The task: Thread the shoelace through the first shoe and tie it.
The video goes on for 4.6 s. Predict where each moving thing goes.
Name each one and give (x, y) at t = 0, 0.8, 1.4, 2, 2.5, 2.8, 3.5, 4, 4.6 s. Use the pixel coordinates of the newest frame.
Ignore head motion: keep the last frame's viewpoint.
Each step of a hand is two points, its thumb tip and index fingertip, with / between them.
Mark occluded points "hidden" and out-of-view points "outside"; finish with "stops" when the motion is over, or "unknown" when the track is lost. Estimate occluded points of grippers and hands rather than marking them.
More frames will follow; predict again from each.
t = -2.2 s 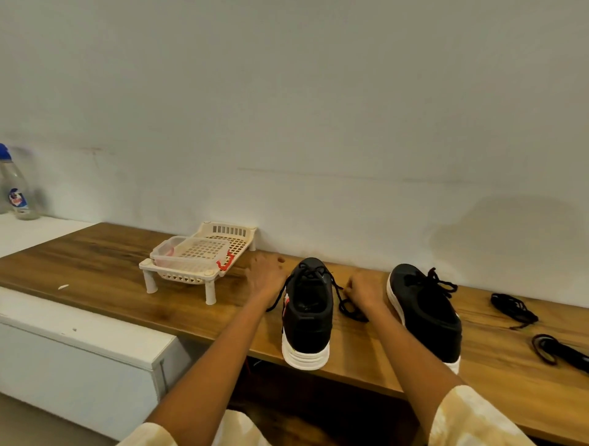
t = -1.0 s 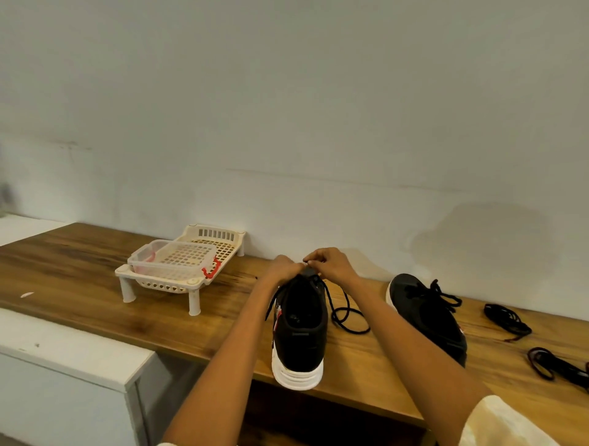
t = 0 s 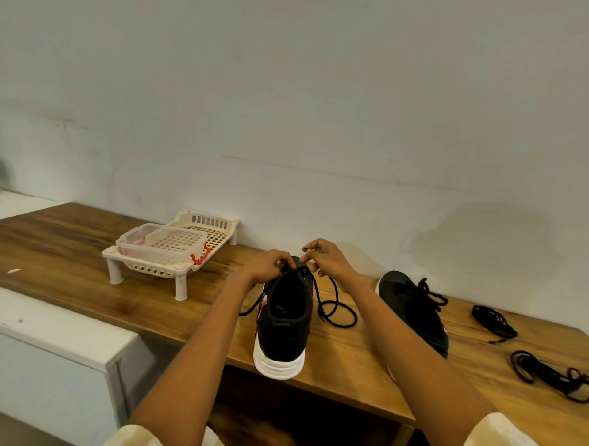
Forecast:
black shoelace: (303, 271) (283, 267) (285, 267) (280, 257) (239, 233) (261, 256) (289, 262) (301, 269) (305, 271)
left hand: (280, 273)/(294, 270) (273, 266)/(281, 264) (278, 267)/(280, 267) (273, 237)/(276, 233) (225, 208)/(233, 208) (244, 226)/(244, 224) (292, 250)/(294, 249) (298, 269)/(301, 270) (306, 272)/(307, 274)
right hand: (311, 253)/(305, 252) (288, 267)/(283, 272) (288, 266)/(288, 266) (282, 192)/(278, 198) (305, 171)/(299, 177) (285, 204)/(283, 211) (291, 267)/(309, 277) (313, 267)/(317, 278) (316, 271)/(314, 278)

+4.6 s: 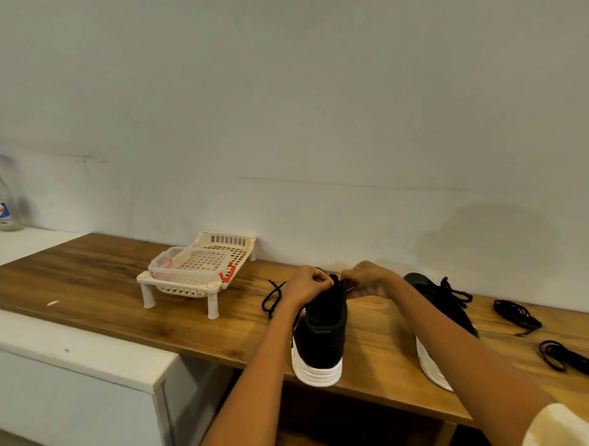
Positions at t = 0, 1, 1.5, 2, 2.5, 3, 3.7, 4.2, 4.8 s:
black shoelace: (329, 280) (333, 281) (341, 261) (342, 252) (338, 283) (344, 287) (306, 282) (302, 282) (306, 263)
left hand: (331, 280)/(332, 282) (331, 280)/(333, 282) (336, 260)/(338, 263) (349, 196)/(347, 203) (328, 281)/(320, 285) (309, 282)/(301, 284) (298, 288)/(299, 288) (297, 276)/(299, 287) (295, 227)/(298, 227)
right hand: (341, 279)/(340, 286) (339, 281)/(336, 284) (361, 212)/(351, 213) (348, 239)/(342, 238) (359, 269)/(355, 273) (346, 254)/(342, 255) (314, 279)/(317, 281) (313, 280)/(313, 284) (304, 231)/(304, 236)

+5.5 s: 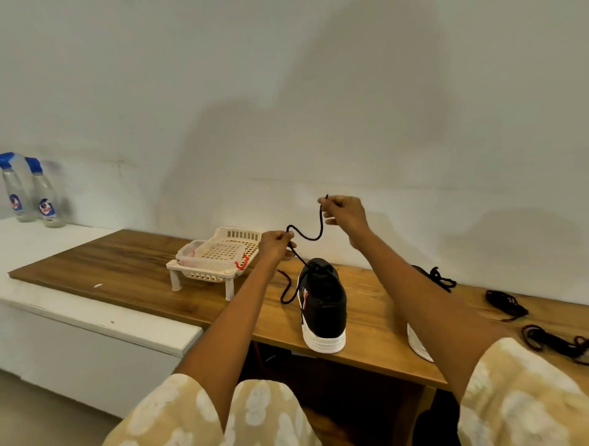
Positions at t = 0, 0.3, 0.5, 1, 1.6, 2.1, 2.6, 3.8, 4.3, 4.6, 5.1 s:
black shoelace: (294, 248) (304, 265) (308, 268) (316, 272) (337, 273) (339, 273) (339, 272) (339, 268) (327, 269) (325, 269) (321, 269)
left hand: (290, 235)/(290, 238) (305, 242)/(311, 239) (315, 253)/(317, 251) (310, 240)/(311, 241) (338, 274)/(339, 276) (336, 273)/(337, 276) (335, 268)/(336, 270) (319, 240)/(320, 244) (312, 273)/(315, 271) (315, 271)/(316, 271) (302, 269)/(306, 273)
right hand: (322, 200)/(321, 204) (308, 248)/(313, 256) (318, 254)/(317, 264) (336, 276)/(341, 278) (346, 279)/(341, 277) (346, 279)/(342, 277) (346, 268)/(339, 274) (357, 254)/(350, 260) (354, 260)/(353, 263) (334, 269)/(329, 268) (335, 269)/(331, 268)

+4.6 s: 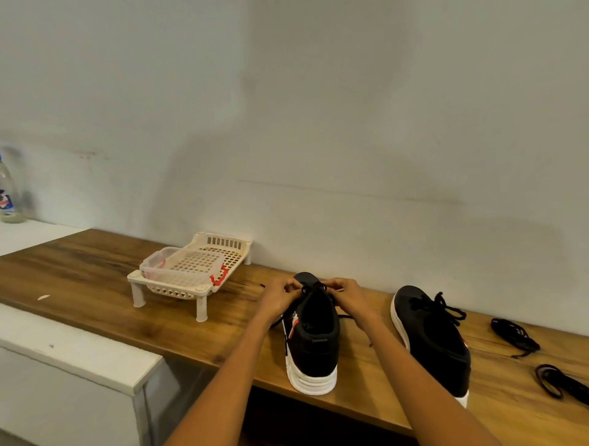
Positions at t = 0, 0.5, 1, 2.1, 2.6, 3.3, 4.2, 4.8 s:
left hand: (303, 290)/(304, 290) (288, 287)/(292, 291) (296, 293)/(300, 288) (297, 292)/(303, 287) (291, 285)/(291, 288) (292, 291)/(298, 296) (298, 294)/(304, 292) (290, 288)/(297, 290)
right hand: (325, 288)/(319, 287) (326, 288)/(321, 286) (323, 285)/(321, 288) (327, 289)/(318, 284) (329, 286)/(329, 287) (328, 289)/(328, 289) (328, 292)/(323, 300) (344, 286)/(342, 289)

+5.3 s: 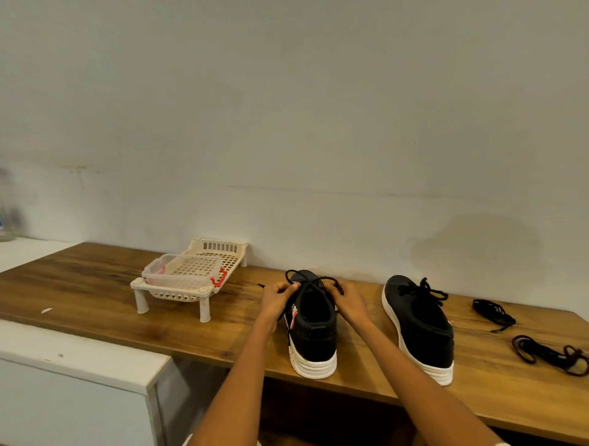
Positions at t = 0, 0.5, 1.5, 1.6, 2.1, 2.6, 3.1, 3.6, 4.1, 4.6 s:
black shoelace: (310, 281) (311, 281) (311, 282) (311, 283) (310, 283) (311, 283) (313, 287) (312, 288) (311, 288) (326, 233)
left hand: (297, 285)/(301, 286) (300, 287)/(300, 287) (297, 285)/(302, 285) (286, 280)/(293, 283) (295, 284)/(300, 287) (289, 283)/(292, 288) (239, 275)/(249, 270) (295, 286)/(290, 304) (282, 275)/(287, 289) (320, 156)/(313, 178)
right hand: (327, 283)/(323, 290) (327, 279)/(328, 294) (324, 282)/(322, 292) (339, 275)/(333, 282) (322, 287)/(318, 289) (327, 283)/(326, 295) (383, 276)/(381, 279) (338, 280)/(341, 293) (341, 279)/(347, 295) (364, 142)/(348, 150)

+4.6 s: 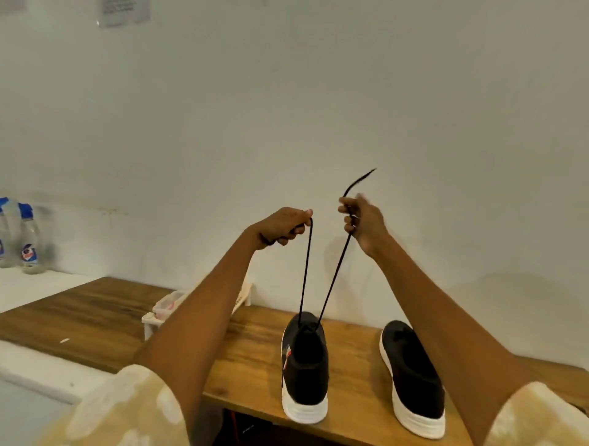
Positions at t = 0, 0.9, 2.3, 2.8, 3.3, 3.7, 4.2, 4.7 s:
black shoelace: (318, 276) (309, 269) (309, 332) (310, 328) (307, 330) (306, 327) (304, 316) (297, 322)
left hand: (312, 209)/(307, 227) (308, 244)/(320, 242) (302, 323)/(297, 331) (296, 322)/(295, 329) (300, 326)/(300, 330) (299, 326)/(295, 333) (309, 297)/(300, 315) (290, 324)/(294, 322)
right hand: (351, 197)/(337, 204) (314, 236)/(309, 235) (318, 337)/(332, 341) (331, 333)/(346, 352) (313, 313)/(311, 318) (308, 318)/(308, 323) (301, 312)/(306, 329) (305, 315)/(303, 322)

